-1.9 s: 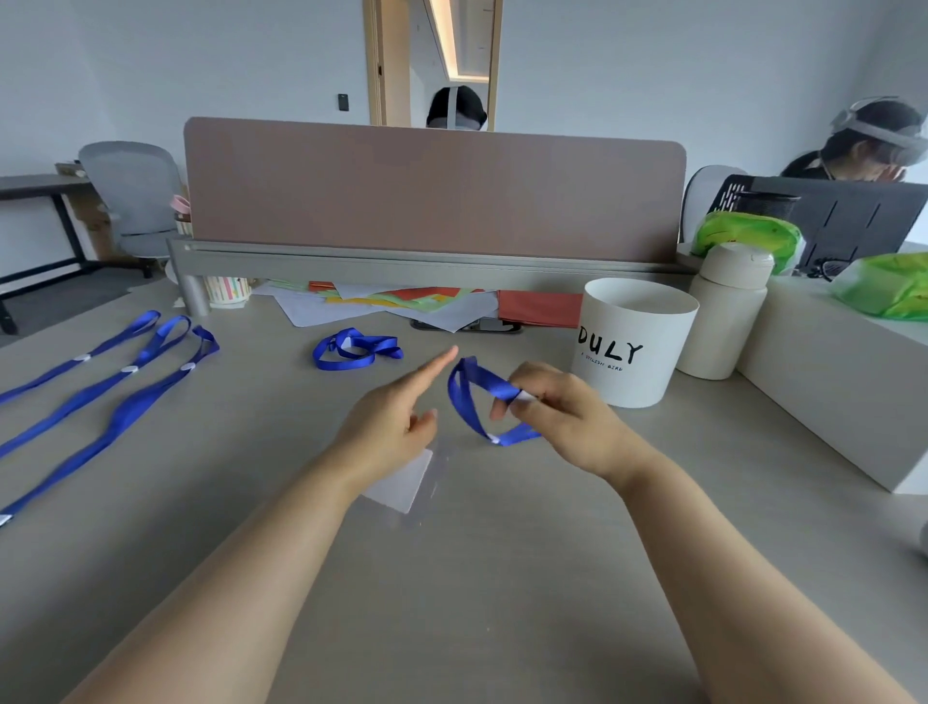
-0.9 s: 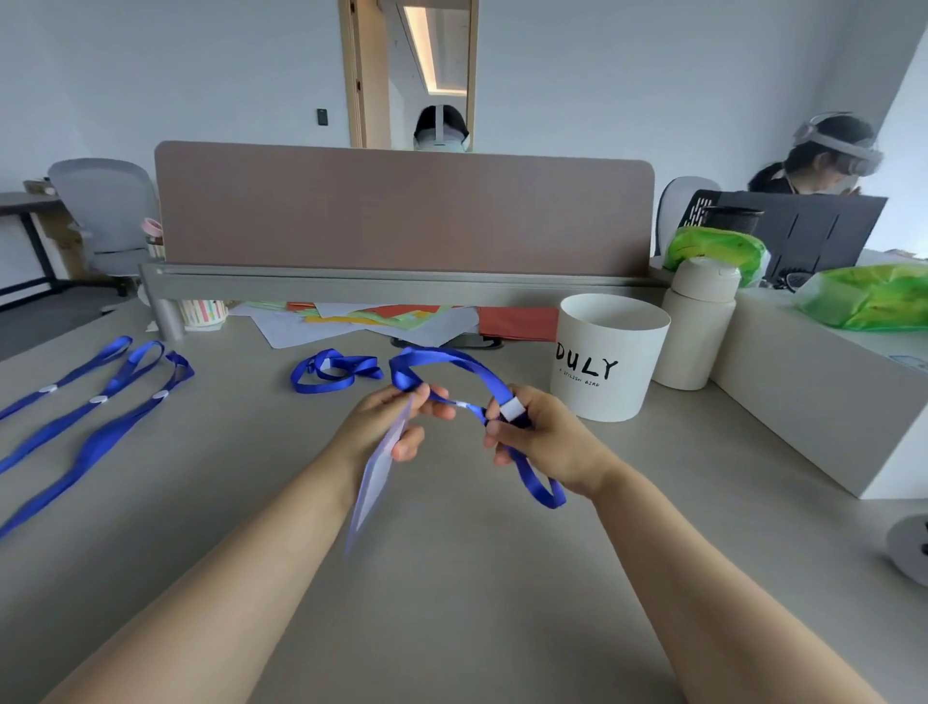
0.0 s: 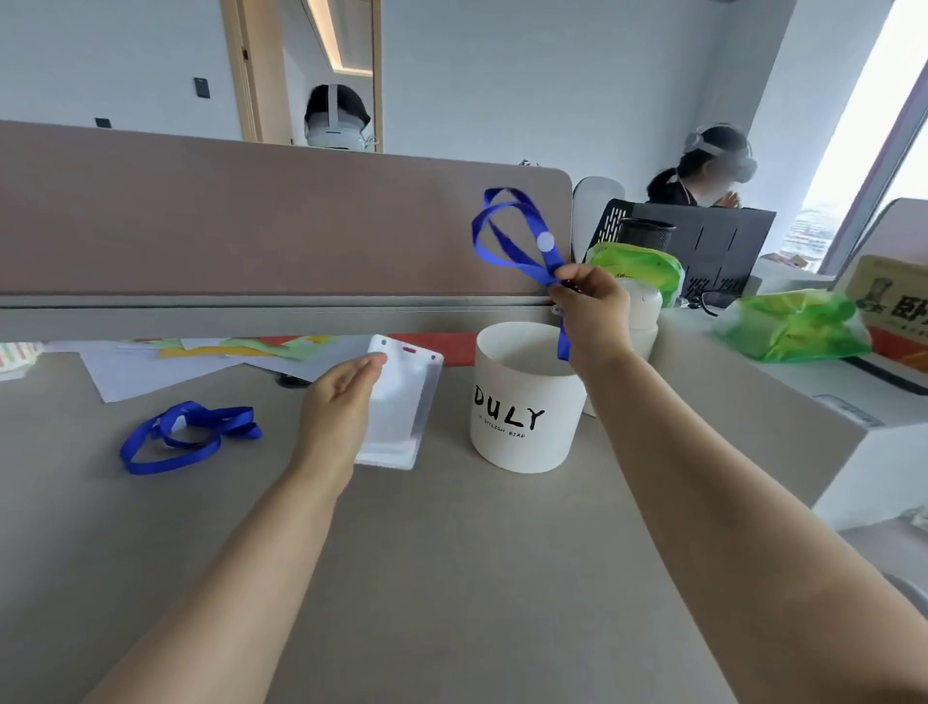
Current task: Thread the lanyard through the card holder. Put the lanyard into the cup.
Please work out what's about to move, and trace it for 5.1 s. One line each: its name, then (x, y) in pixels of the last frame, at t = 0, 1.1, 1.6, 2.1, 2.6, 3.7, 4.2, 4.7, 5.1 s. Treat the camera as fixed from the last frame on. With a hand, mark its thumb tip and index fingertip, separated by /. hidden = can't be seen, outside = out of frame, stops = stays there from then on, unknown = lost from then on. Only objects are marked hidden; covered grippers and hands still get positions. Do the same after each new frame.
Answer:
blue lanyard: (529, 258) (528, 341) stops
blue lanyard: (186, 434) (186, 434) (156, 441) (162, 501) (160, 485) (158, 506) (294, 525) (381, 552) (378, 559)
clear card holder with white card: (397, 404) (98, 498) (21, 513) (21, 529) (45, 558) (71, 543) (143, 560) (183, 542) (180, 564)
left hand: (380, 356)/(388, 356) (109, 425)/(95, 439) (16, 435)/(10, 456) (32, 453)/(5, 482) (106, 474)/(129, 478) (142, 427)/(141, 424) (229, 451)/(196, 446) (216, 423)/(177, 480) (229, 473)/(180, 524)
right hand: (556, 295)/(558, 278) (272, 439)/(256, 445) (180, 450)/(203, 464) (133, 477)/(176, 459) (185, 461)/(179, 458) (189, 472)/(183, 427) (246, 467)/(245, 469) (306, 474)/(307, 494) (291, 498)/(304, 478)

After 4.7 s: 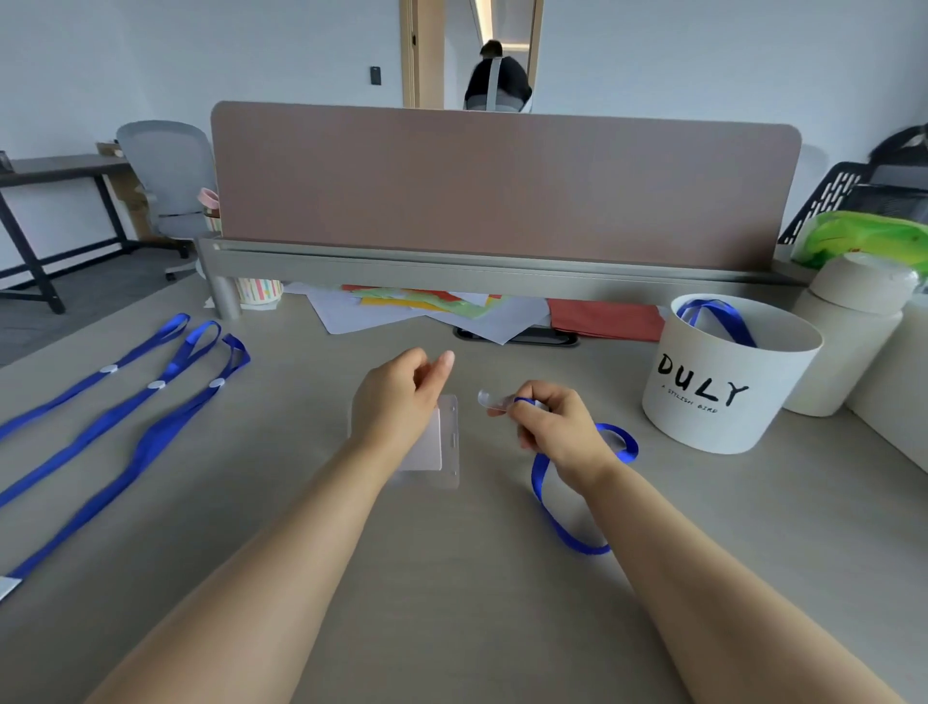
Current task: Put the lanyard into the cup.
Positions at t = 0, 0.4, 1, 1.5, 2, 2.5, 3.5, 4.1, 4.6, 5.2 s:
blue lanyard: (577, 486) (575, 492) (573, 494) (567, 495) (570, 494) (569, 496) (567, 500) (564, 502) (554, 499) (558, 492)
clear card holder with white card: (418, 441) (416, 457) (438, 431) (441, 433) (434, 435) (425, 434) (409, 475) (408, 477) (370, 479) (409, 511)
left hand: (444, 351)/(416, 392) (458, 392)/(416, 427) (487, 450)/(461, 405) (484, 441)/(465, 407) (478, 423)/(458, 408) (481, 415)/(448, 411) (478, 433)/(467, 438) (467, 435)/(465, 439) (444, 441)/(449, 446) (486, 419)/(484, 452)
right hand: (507, 407)/(508, 424) (494, 425)/(507, 410) (495, 426)/(502, 419) (487, 431)/(486, 425) (494, 435)/(485, 419) (483, 430)/(479, 422) (475, 432)/(472, 423) (475, 435)/(473, 427) (482, 443)/(481, 459) (495, 420)/(510, 445)

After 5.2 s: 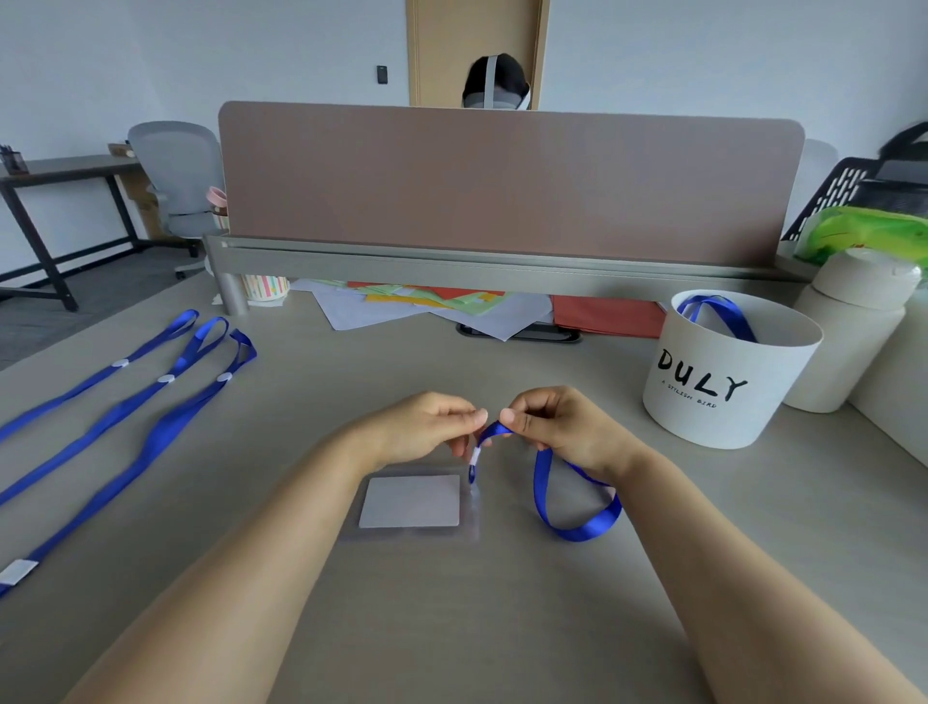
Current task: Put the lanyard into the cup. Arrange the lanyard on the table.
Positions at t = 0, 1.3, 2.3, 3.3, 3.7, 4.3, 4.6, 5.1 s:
blue lanyard: (554, 482) (506, 446) (429, 375) (362, 408) (344, 384) (299, 394) (292, 395) (313, 395)
clear card holder with white card: (410, 502) (290, 457) stops
left hand: (485, 412)/(483, 444) (492, 381)/(516, 422) (373, 332)/(370, 354) (363, 393)/(351, 405) (294, 350)/(277, 381) (267, 383)/(260, 405) (268, 380)/(266, 395) (291, 386)/(297, 385)
right hand: (494, 413)/(508, 437) (516, 399)/(520, 420) (473, 395)/(459, 411) (377, 417)/(374, 433) (418, 398)/(411, 410) (379, 360)/(380, 354) (364, 339)/(375, 320) (345, 397)/(315, 388)

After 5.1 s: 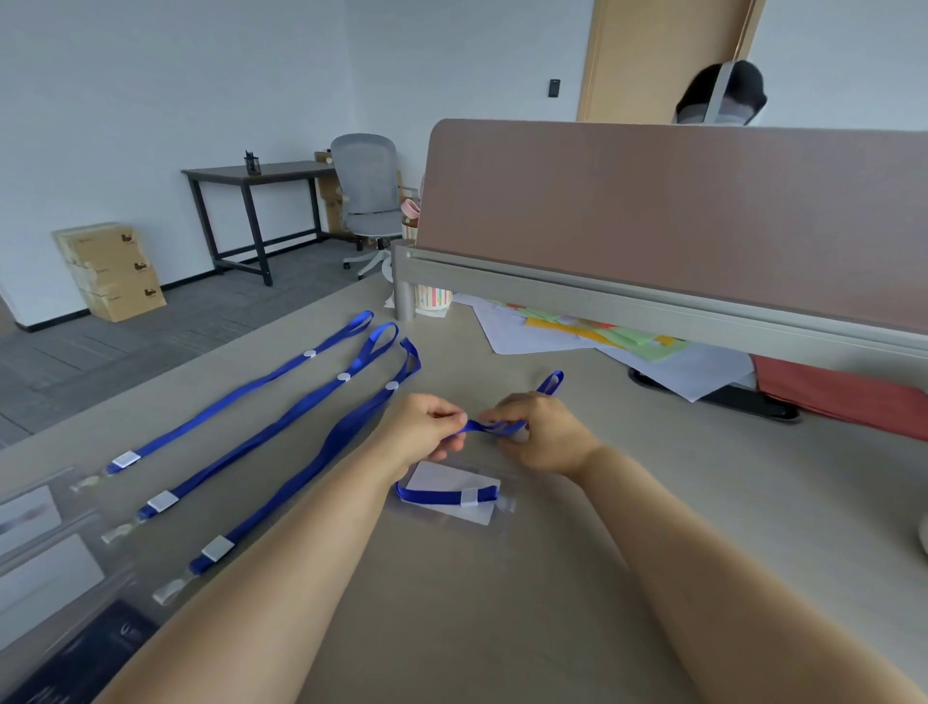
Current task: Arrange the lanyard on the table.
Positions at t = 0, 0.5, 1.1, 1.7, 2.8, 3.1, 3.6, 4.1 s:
blue lanyard: (478, 428) (483, 450) (449, 493) (425, 494) (429, 486) (425, 471) (398, 489) (393, 491)
clear card holder with white card: (450, 494) (450, 494) (382, 582) (276, 689) (314, 652) outside outside outside
left hand: (460, 417)/(465, 416) (418, 465)/(439, 460) (382, 572)/(389, 508) (272, 686)/(337, 560) (335, 662)/(326, 582) outside/(302, 643) outside/(293, 637) (284, 601)/(298, 547)
right hand: (509, 437)/(479, 420) (521, 437)/(506, 431) (457, 477)/(446, 470) (418, 475)/(438, 471) (396, 552)/(390, 571) (368, 510)/(383, 528) (352, 540)/(359, 506) (372, 513)/(376, 497)

